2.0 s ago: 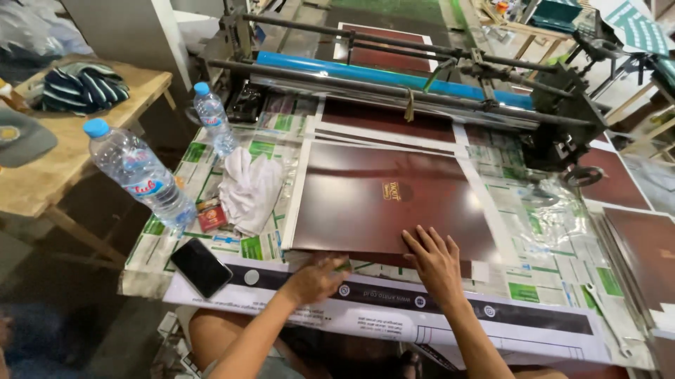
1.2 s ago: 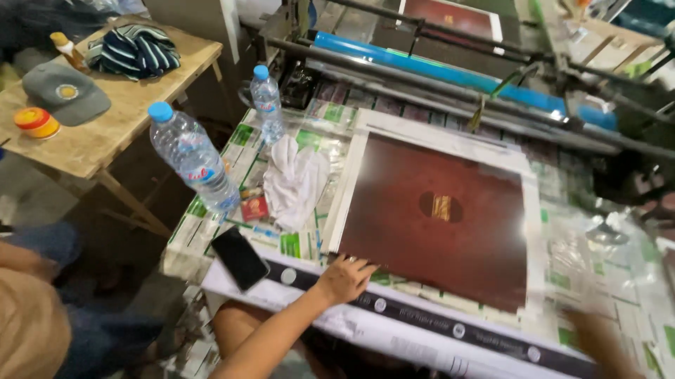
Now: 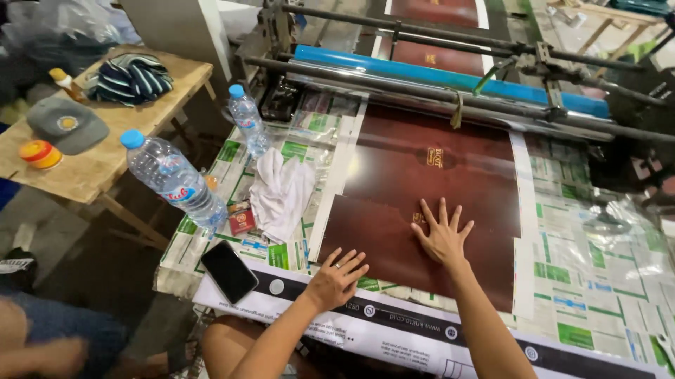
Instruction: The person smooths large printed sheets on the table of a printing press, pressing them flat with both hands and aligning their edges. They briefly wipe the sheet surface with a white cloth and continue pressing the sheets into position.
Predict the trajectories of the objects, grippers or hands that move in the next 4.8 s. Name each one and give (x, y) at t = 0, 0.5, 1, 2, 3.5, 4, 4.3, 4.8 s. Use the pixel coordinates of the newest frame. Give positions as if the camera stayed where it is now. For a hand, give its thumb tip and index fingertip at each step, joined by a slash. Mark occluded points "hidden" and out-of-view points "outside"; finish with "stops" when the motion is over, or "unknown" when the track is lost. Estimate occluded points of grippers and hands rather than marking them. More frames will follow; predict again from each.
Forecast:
maroon printed sheet with gold logo: (435, 158) (435, 128) (440, 116) hidden hidden hidden hidden hidden
maroon printed sheet with gold logo: (419, 225) (419, 225) (419, 225) (435, 179) (438, 126) stops
maroon printed sheet with gold logo: hidden hidden hidden (412, 248) (412, 248) (424, 207) (424, 195) (434, 159)
left hand: (354, 282)/(365, 266) (355, 279)/(366, 262) (359, 277)/(363, 255) (382, 272)/(387, 254) (370, 270)/(372, 250) (384, 301)/(386, 277) (381, 283)/(380, 261) (377, 264)/(384, 249)
right hand: (411, 227)/(423, 201) (412, 194)/(423, 170) (422, 296)/(423, 263) (416, 250)/(432, 224) (405, 276)/(415, 242) (430, 274)/(426, 253) (407, 281)/(419, 252) (413, 235)/(426, 209)

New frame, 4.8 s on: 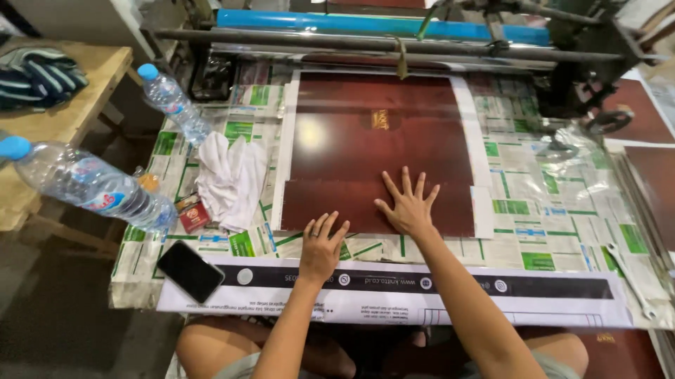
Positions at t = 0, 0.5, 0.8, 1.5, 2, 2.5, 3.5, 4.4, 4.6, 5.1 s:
maroon printed sheet with gold logo: (380, 120) (373, 102) (378, 90) (373, 76) (373, 76) (373, 76) (373, 76) hidden hidden hidden
maroon printed sheet with gold logo: (374, 205) (374, 205) (374, 205) (374, 205) (374, 205) (378, 169) (359, 104) outside stops
left hand: (342, 238)/(347, 222) (339, 240)/(344, 223) (339, 235)/(333, 233) (344, 248)/(342, 233) (342, 251)/(340, 241) (348, 266)/(351, 245) (353, 276)/(347, 246) (354, 268)/(352, 243) (353, 268)/(351, 244) (350, 278)/(348, 247)
right hand: (375, 201)/(384, 172) (374, 182)/(382, 153) (375, 171)/(385, 143) (382, 244)/(382, 210) (388, 250)/(382, 220) (402, 232)/(394, 214) (370, 189)/(381, 158) (384, 242)/(384, 217) (383, 237)/(385, 216) (442, 249)/(435, 220)

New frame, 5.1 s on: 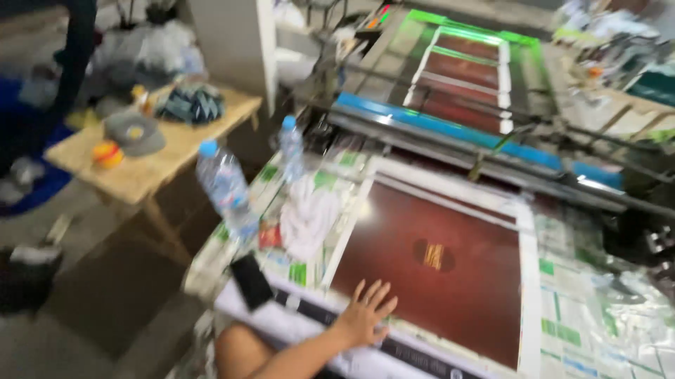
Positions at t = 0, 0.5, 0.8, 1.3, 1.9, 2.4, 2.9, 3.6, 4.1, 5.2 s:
maroon printed sheet with gold logo: (433, 256) (433, 256) (433, 256) (433, 256) (433, 256) (437, 258) (445, 231) (449, 180) (459, 171) (459, 171)
maroon printed sheet with gold logo: hidden hidden hidden hidden hidden hidden hidden (429, 265) (429, 265) (444, 213)
left hand: (387, 338)/(394, 306) (388, 326)/(390, 297) (388, 329)/(391, 300) (388, 326)/(394, 302) (392, 349)/(402, 343) (390, 354)/(405, 352) (392, 342)/(404, 317) (390, 340)/(403, 315) (396, 338)/(406, 308) (388, 318)/(390, 288)
right hand: (483, 346)/(483, 312) (496, 311)/(506, 295) (426, 337)/(435, 301) (425, 332)/(425, 306) (451, 338)/(440, 308) (457, 330)/(444, 302) (423, 314)/(437, 286) (427, 245)/(442, 223) (414, 318)/(434, 283) (419, 290)/(438, 262)

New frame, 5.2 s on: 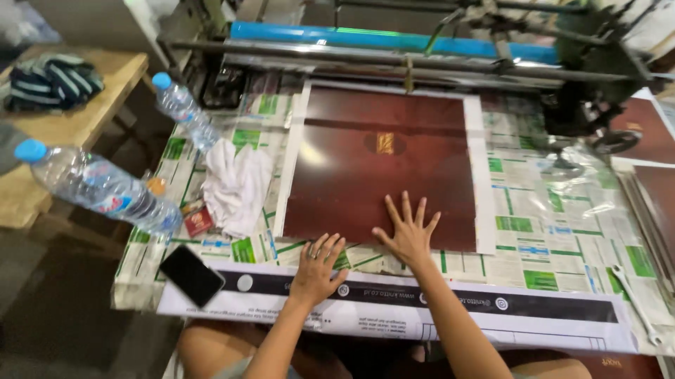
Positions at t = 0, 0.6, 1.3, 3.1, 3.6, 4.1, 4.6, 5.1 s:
maroon printed sheet with gold logo: (385, 143) (381, 128) (378, 98) (345, 17) (345, 17) (345, 17) (345, 17) hidden
maroon printed sheet with gold logo: hidden (357, 175) (357, 175) (380, 173) (376, 177) (381, 189) (378, 198) (373, 212)
right hand: (373, 232)/(387, 198) (373, 214)/(387, 180) (379, 180)/(389, 151) (355, 115)/(368, 96) (354, 120)/(371, 95) (359, 129)/(372, 103) (383, 273)/(391, 237) (406, 272)/(398, 256)

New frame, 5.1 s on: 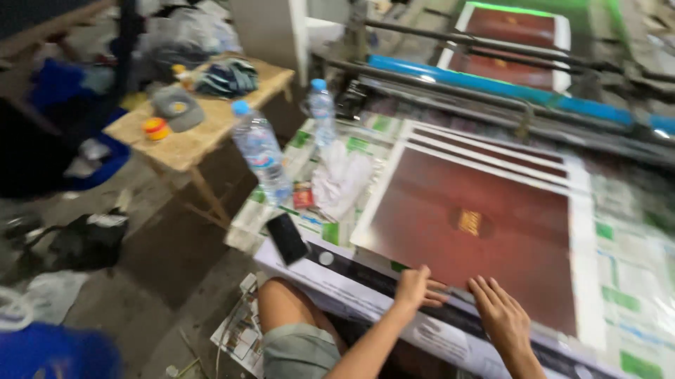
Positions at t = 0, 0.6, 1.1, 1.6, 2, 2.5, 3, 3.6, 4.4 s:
maroon printed sheet with gold logo: (469, 221) (500, 219) (491, 193) (503, 131) (497, 107) stops
left hand: (427, 269)/(436, 283) (418, 308)/(425, 301) (413, 289)/(423, 268) (414, 290)/(425, 256) (416, 288)/(425, 259) (411, 270)/(418, 240) (409, 265)/(417, 241) (412, 264)/(416, 232) (414, 286)/(426, 277)
right hand: (478, 301)/(474, 281) (488, 301)/(473, 270) (458, 288)/(467, 263) (463, 240)/(478, 215) (474, 212)/(485, 188) (445, 272)/(461, 240) (456, 298)/(463, 267) (470, 288)/(470, 257) (498, 285)/(483, 257)

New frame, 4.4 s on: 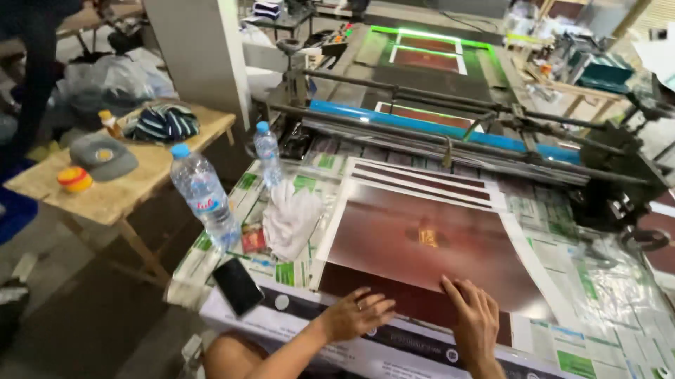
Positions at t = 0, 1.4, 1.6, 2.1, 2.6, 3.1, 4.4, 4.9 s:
maroon printed sheet with gold logo: (427, 238) (427, 156) (434, 154) (434, 154) (434, 154) (434, 154) hidden hidden
maroon printed sheet with gold logo: (406, 298) (406, 298) (406, 298) (406, 298) (418, 229) (417, 219) (474, 116) (474, 116)
left hand: (380, 310)/(390, 299) (369, 304)/(376, 287) (366, 298)/(374, 278) (369, 295)/(369, 273) (369, 300)/(381, 287) (372, 303)/(378, 288) (368, 300)/(376, 283) (369, 300)/(369, 265)
right hand: (455, 297)/(439, 272) (415, 220)/(426, 198) (410, 254)/(425, 227) (429, 320)/(438, 280) (446, 289)/(445, 266) (418, 313)/(433, 283) (419, 264)/(434, 235) unknown

